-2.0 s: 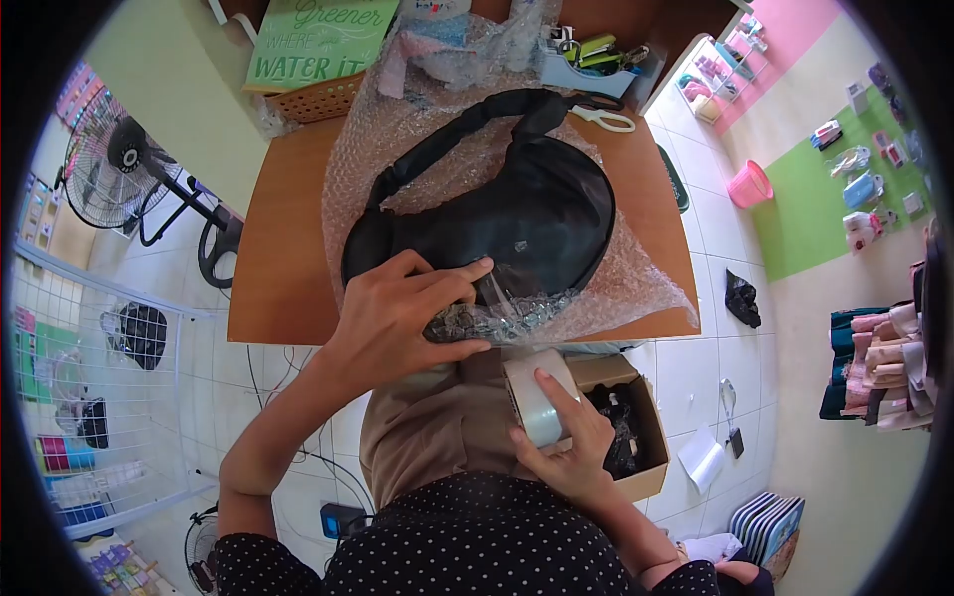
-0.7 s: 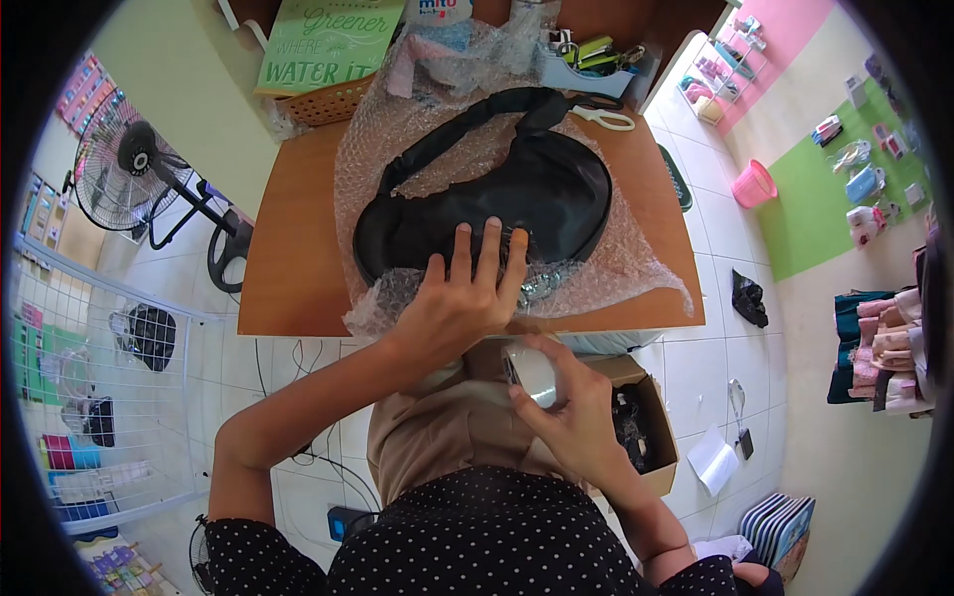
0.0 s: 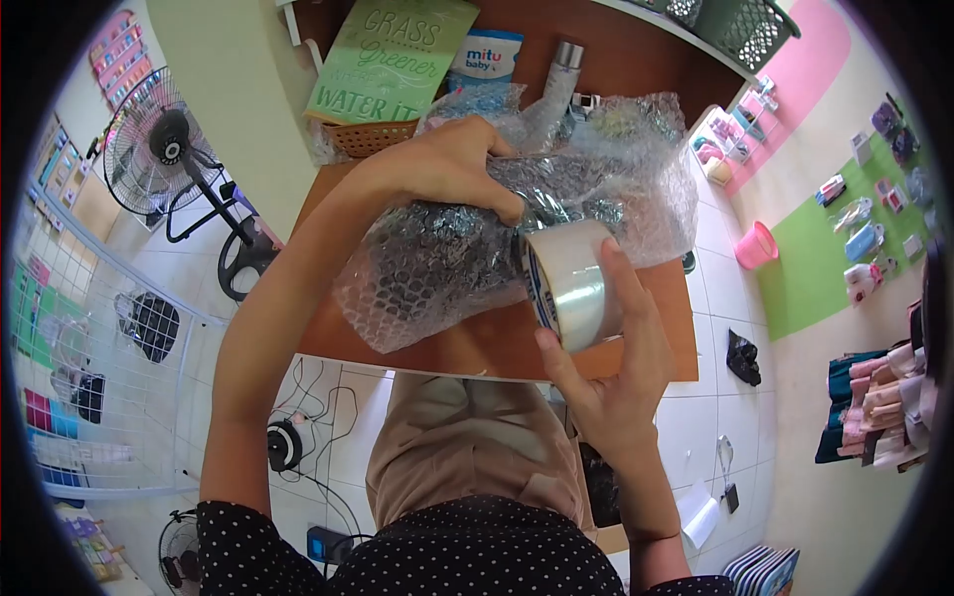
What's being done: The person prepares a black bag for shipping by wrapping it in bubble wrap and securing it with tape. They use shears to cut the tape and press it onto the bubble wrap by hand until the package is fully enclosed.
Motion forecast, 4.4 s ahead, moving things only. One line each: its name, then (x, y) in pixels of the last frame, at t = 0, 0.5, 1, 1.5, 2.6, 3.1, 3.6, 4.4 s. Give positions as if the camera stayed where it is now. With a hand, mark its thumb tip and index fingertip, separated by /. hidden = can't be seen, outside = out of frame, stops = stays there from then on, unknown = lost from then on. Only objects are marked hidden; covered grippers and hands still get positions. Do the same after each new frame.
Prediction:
black shoulder bag: (499, 235) (477, 223) (478, 241) (486, 248) (476, 240) stops
bubble wrap sheet: (507, 231) (491, 215) (488, 234) (492, 235) (483, 234) stops
roll of clear tape: (574, 285) (545, 287) (513, 267) (508, 266) (507, 282) (511, 291) (502, 308) (495, 317)
black and white shears: hidden hidden hidden hidden (610, 178) (674, 211) (622, 321) (607, 292)
left hand: (508, 217)/(497, 165) (464, 195)/(471, 182) (440, 195)/(445, 184) (515, 212)/(525, 155) (496, 319)/(434, 255) (528, 337)/(460, 263) (524, 353)/(449, 263) (523, 360)/(472, 278)
right hand: (545, 333)/(616, 250) (533, 324)/(557, 254) (502, 285)/(519, 224) (489, 275)/(515, 229) (634, 181)/(625, 163) (681, 222)/(687, 219) (681, 365)/(667, 320) (634, 321)/(641, 289)

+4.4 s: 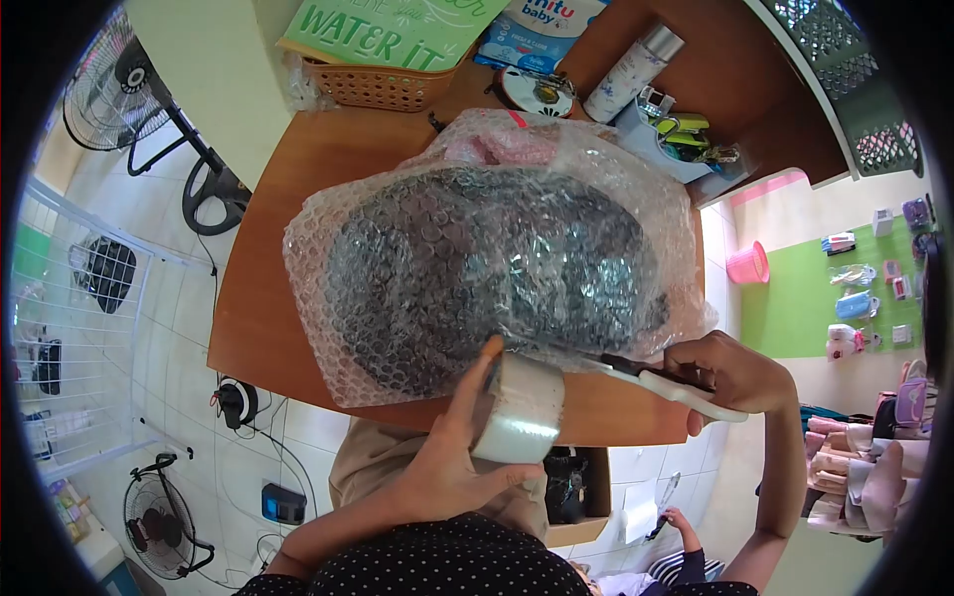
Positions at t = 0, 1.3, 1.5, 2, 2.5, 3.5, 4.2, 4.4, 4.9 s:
roll of clear tape: (517, 408) (500, 449) (503, 449) (504, 412) (480, 350) outside outside outside outside
black and white shears: (641, 372) (622, 410) stops
left hand: (542, 468)/(493, 343) (504, 494)/(516, 481) (505, 498)/(522, 474) (523, 490)/(448, 360) (516, 437)/(386, 253) outside outside (404, 17)/outside (479, 187)/(483, 118)
right hand: (666, 431)/(682, 389) (553, 461)/(550, 429) (551, 443)/(552, 430) (577, 452)/(601, 433) (561, 365)/(556, 331) unknown

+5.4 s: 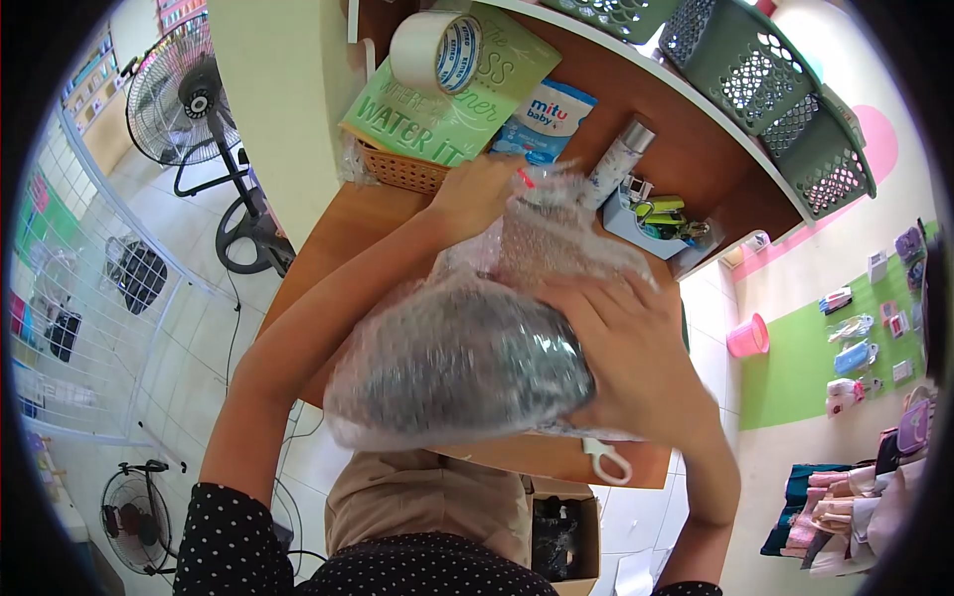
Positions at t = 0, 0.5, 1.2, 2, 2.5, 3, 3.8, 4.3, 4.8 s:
black shoulder bag: (462, 358) (516, 358) (506, 385) (481, 403) (493, 405) (487, 470) (488, 475) stops
bubble wrap sheet: (484, 328) (521, 337) (494, 328) stops
black and white shears: (596, 447) (596, 447) (645, 410) (641, 297) stops
left hand: (507, 191)/(520, 167) (567, 244)/(564, 155) (483, 446)/(547, 403) (493, 265)/(498, 236) (479, 272)/(500, 220) (447, 318)/(474, 274) (449, 372)/(459, 364) (482, 382)/(443, 390) (482, 408)/(464, 403)
right hand: (561, 412)/(543, 317) (592, 376)/(596, 349) (634, 445)/(668, 419) (554, 391)/(552, 343) (573, 291)/(554, 257) (542, 364)/(525, 330) (569, 371)/(544, 362) (536, 393)/(530, 359) (549, 409)/(522, 387)

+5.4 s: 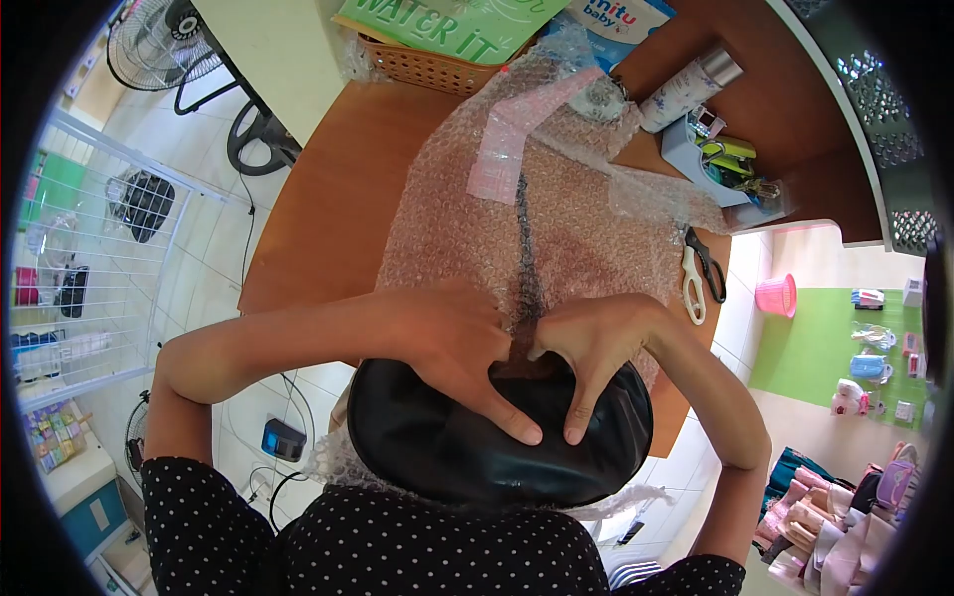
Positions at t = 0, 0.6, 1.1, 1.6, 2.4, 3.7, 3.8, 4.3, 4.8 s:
black shoulder bag: (499, 435) (507, 436) (512, 424) (523, 408) (531, 416) (529, 432) (523, 426) (517, 424) (561, 271)
bubble wrap sheet: (525, 268) (525, 268) (525, 268) (525, 268) (534, 294) (533, 310) (528, 307) (531, 312) (553, 242)
left hand: (521, 442)/(442, 365) (519, 438)/(434, 375) (514, 390)/(473, 352) (510, 407)/(539, 350) (510, 465)/(554, 391) (453, 459)/(487, 417) (446, 433)/(479, 403) (450, 455)/(506, 428) (512, 201)/(533, 197)
right hand: (575, 443)/(563, 380) (570, 450)/(569, 391) (559, 417)/(560, 360) (536, 463)/(518, 392) (551, 512)/(536, 498) (549, 478)/(539, 429) (538, 478)/(537, 423) (537, 483)/(533, 433) (629, 235)/(595, 179)

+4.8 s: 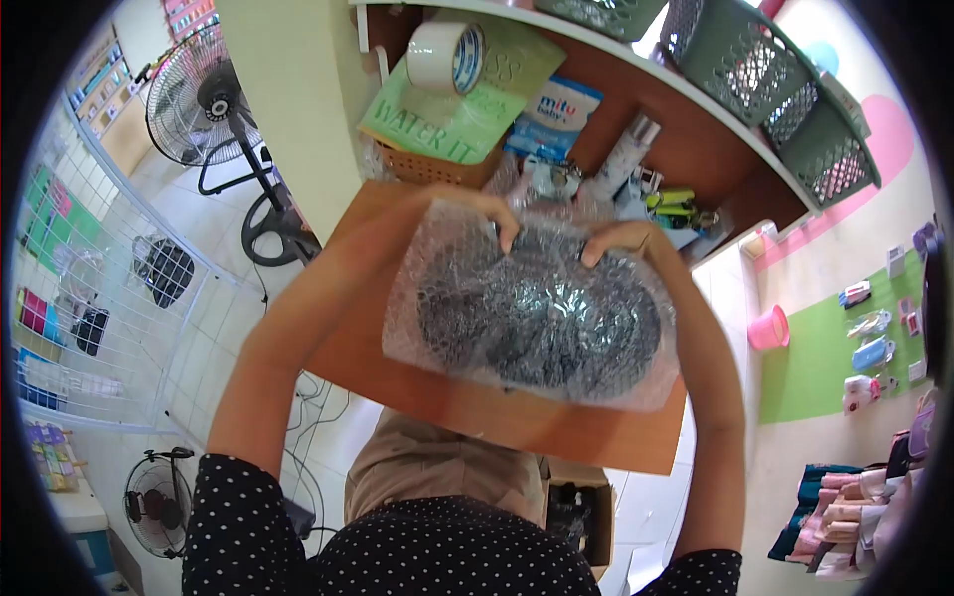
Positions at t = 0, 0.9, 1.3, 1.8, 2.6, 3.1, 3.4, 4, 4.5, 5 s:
black shoulder bag: (537, 310) (530, 379) (534, 377) (534, 380) (523, 379) (534, 376) (533, 382) (534, 372) (531, 366) (522, 382)
bubble wrap sheet: (534, 301) (524, 362) (527, 357) (530, 364) (517, 360) (528, 357) (525, 356) (526, 354) (525, 353) (531, 376)
left hand: (493, 257)/(508, 255) (485, 274)/(491, 265) (534, 392)/(554, 314) (532, 404)/(560, 315) (467, 332)/(465, 302) (453, 331)/(468, 293) (494, 348)/(565, 327) (500, 342)/(559, 319) (508, 342)/(553, 316) (527, 338)/(534, 299)
right hand: (583, 273)/(557, 241) (563, 317)/(564, 324) (541, 322)/(550, 335) (609, 322)/(615, 322) (634, 373)/(618, 365) (623, 313)/(645, 270) (543, 268)/(550, 234) (535, 258)/(548, 214) (531, 276)/(532, 267) (537, 337)/(531, 314)

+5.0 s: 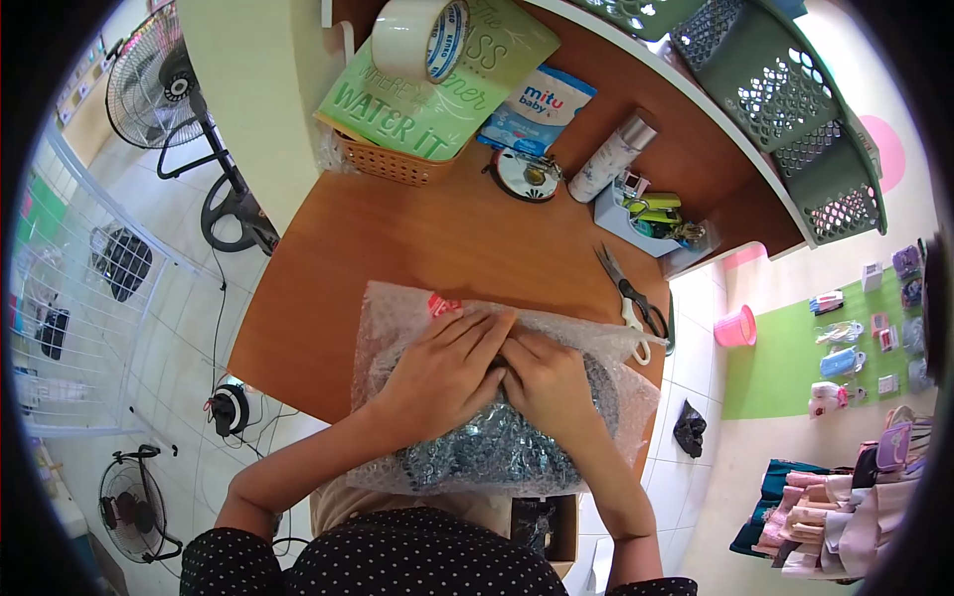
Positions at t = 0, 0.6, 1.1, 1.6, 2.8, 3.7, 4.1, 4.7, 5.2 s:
black shoulder bag: (492, 417) (512, 415) (505, 411) (510, 413) (488, 411) (466, 408) stops
bubble wrap sheet: (499, 398) (507, 394) (501, 395) (486, 405) (474, 402) (449, 394) stops
roll of clear tape: (420, 39) (420, 39) (420, 39) (420, 39) hidden (569, 432) (542, 458) (525, 479) (527, 475)
left hand: (499, 371)/(507, 329) (494, 386)/(508, 364) (513, 393)/(523, 371) (519, 393)/(524, 380) (508, 428)/(516, 370) (502, 428)/(505, 385) (491, 426)/(501, 388) (492, 443)/(511, 412) (482, 435)/(507, 396)
right hand: (508, 366)/(503, 341) (559, 382)/(550, 375) (548, 404)/(541, 398) (526, 98)/(538, 71) unknown

